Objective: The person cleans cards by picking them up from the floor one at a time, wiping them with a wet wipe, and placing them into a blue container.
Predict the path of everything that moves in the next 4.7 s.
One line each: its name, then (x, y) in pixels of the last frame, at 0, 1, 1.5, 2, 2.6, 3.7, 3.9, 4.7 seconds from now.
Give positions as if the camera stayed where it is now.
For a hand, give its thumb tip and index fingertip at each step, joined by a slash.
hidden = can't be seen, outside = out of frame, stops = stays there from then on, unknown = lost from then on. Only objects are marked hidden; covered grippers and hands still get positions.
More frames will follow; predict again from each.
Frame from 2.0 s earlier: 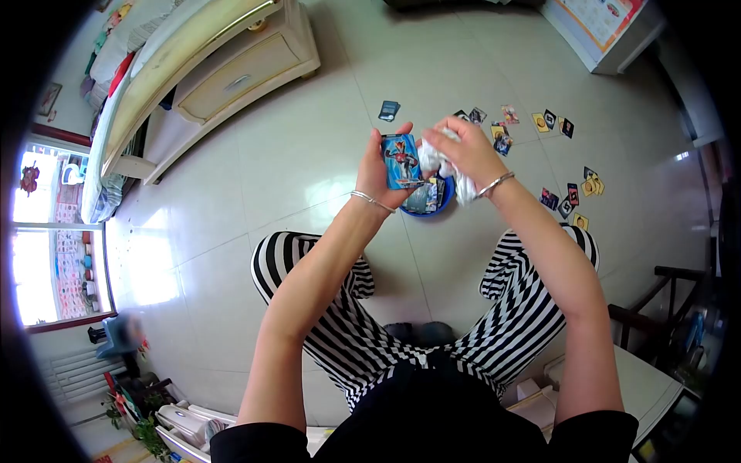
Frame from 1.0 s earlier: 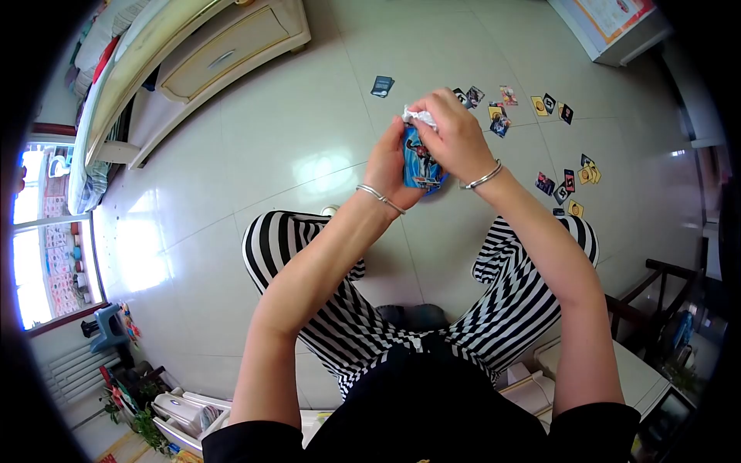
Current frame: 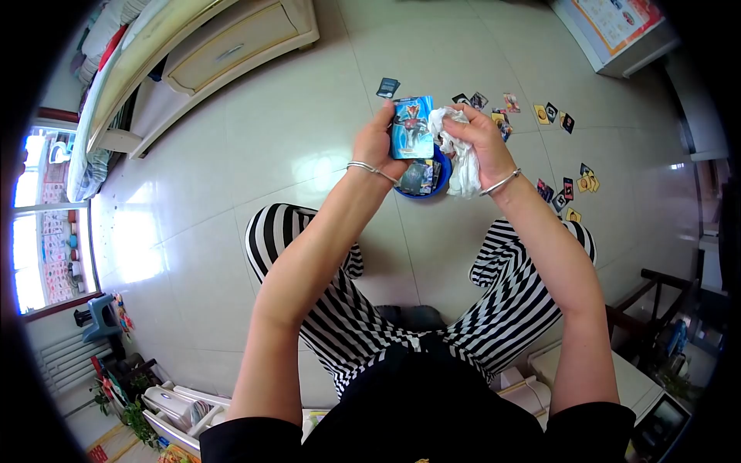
blue superhero card: (412, 127) (417, 133) (422, 149) (399, 134) (402, 137) (415, 161) (414, 173) (417, 181)
white wet wipe: (456, 148) (413, 160) (435, 118) (420, 157) (431, 178) (446, 193) (437, 194) (408, 143)
left hand: (389, 102)/(411, 104) (397, 112)/(432, 106) (403, 114)/(436, 107) (377, 103)/(407, 96) (383, 109)/(409, 106) (408, 157)/(408, 159) (409, 165)/(411, 166) (391, 127)/(388, 125)
right hand: (446, 122)/(441, 117) (421, 163)/(418, 155) (439, 119)/(438, 114) (422, 161)/(422, 151) (415, 168)/(416, 166) (424, 164)/(426, 170) (423, 172)/(426, 178) (400, 122)/(403, 127)

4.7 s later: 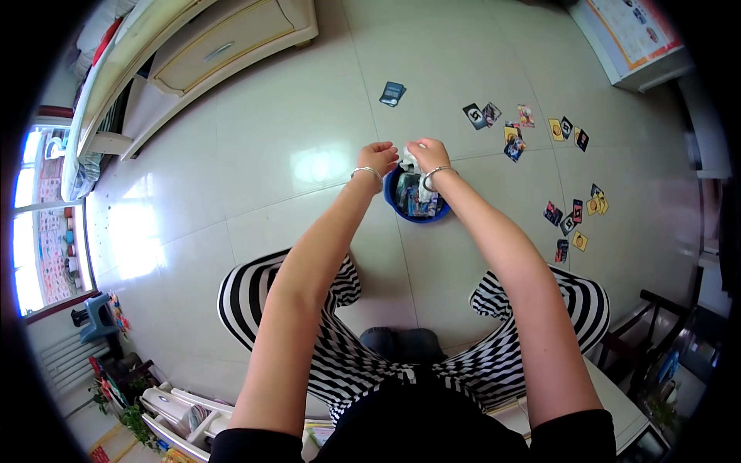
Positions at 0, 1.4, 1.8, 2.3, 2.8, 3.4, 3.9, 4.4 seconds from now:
white wet wipe: (413, 168) (403, 135) (422, 131) (441, 206) (448, 169) (422, 195) (483, 221) (456, 193)
dark card with swirl logo: (390, 98) (392, 109) (400, 100) (408, 145) (435, 191) (418, 190) (407, 155) (429, 130)
left hand: (396, 149)/(392, 145) (393, 113)/(389, 117) (408, 106)/(406, 106) (396, 129)/(427, 134) (423, 159)/(460, 168) (395, 149)/(430, 151) (350, 95)/(384, 99) (419, 129)/(422, 127)
right hand: (406, 145)/(409, 149) (401, 112)/(402, 118) (408, 97)/(416, 105) (428, 179)/(424, 171) (454, 173)/(455, 158) (423, 197)/(421, 185) (456, 196)/(456, 197) (444, 193)/(463, 189)

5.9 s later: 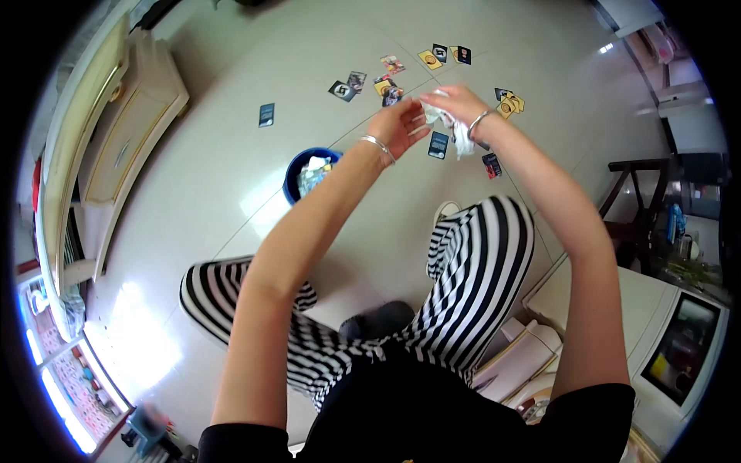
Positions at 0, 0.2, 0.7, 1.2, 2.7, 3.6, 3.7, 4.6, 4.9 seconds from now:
white wet wipe: (452, 125) (457, 140) (442, 169) (416, 127) (300, 217) (269, 176) (268, 186) (334, 203) (337, 196)
dark card with swirl logo: (438, 145) (438, 145) (435, 144) (387, 114) (285, 173) (292, 201) (294, 197) (298, 183) (316, 184)
left hand: (409, 99)/(421, 104) (429, 119)/(434, 123) (428, 142)/(424, 145) (383, 110)/(388, 91) (256, 168)/(280, 160) (260, 176)/(288, 170) (258, 177)/(288, 165) (275, 185)/(277, 182) (300, 184)/(299, 181)
right hand: (420, 97)/(431, 106) (443, 115)/(447, 123) (434, 150)/(436, 156) (397, 119)/(404, 117) (287, 225)/(282, 212) (273, 183)/(267, 179) (268, 183)/(270, 176) (297, 185)/(309, 186) (315, 182)/(324, 183)

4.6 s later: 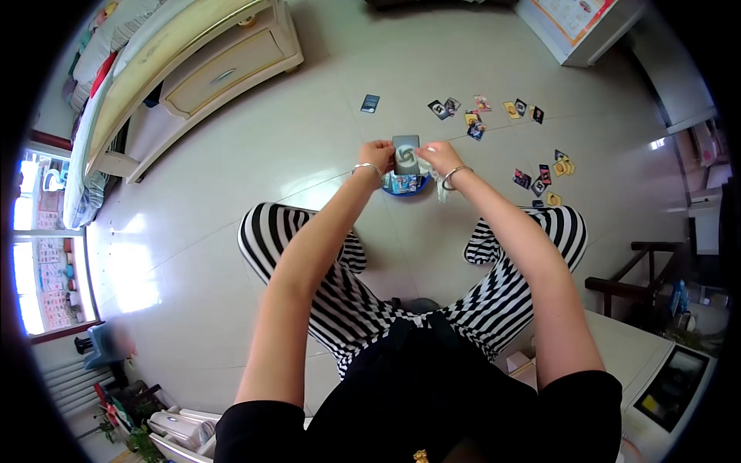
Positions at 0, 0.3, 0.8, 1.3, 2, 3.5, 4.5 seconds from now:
white wet wipe: (435, 177) (421, 184) (394, 128) (379, 122) (445, 123) (455, 119) (403, 141)
dark card with swirl logo: (406, 155) (400, 173) (401, 176) (401, 176) (401, 176) (401, 176) hidden
dark card with swirl logo: (369, 103) (369, 103) (369, 103) (371, 105) (412, 88) (399, 113) (402, 122)
left hand: (394, 146)/(395, 145) (389, 166)/(388, 164) (367, 119)/(367, 118) (366, 107)/(361, 109) (404, 69)/(425, 68) (384, 97)/(404, 97) (390, 111)/(415, 105)
right hand: (415, 152)/(419, 158) (407, 166)/(413, 172) (384, 111)/(387, 118) (375, 107)/(377, 113) (422, 93)/(423, 102) (445, 99)/(442, 98) (405, 143)/(403, 137)

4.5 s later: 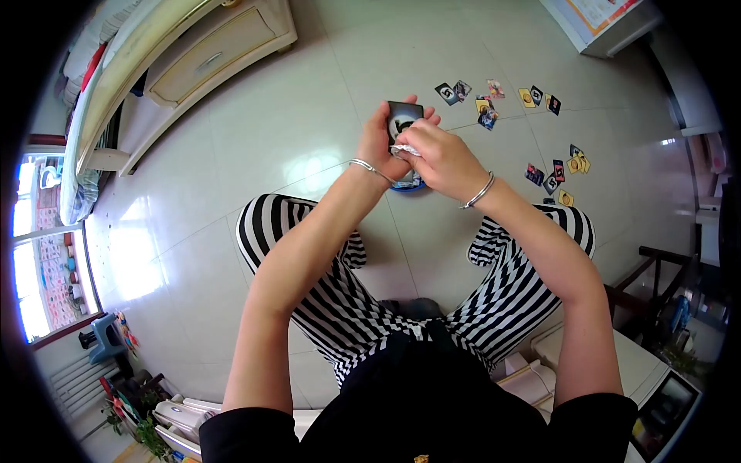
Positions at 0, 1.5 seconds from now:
white wet wipe: (405, 149) (448, 160)
dark card with swirl logo: (404, 123) (412, 170)
left hand: (390, 107)/(422, 101) (406, 127)/(411, 129)
right hand: (408, 152)/(405, 145) (428, 130)/(431, 137)

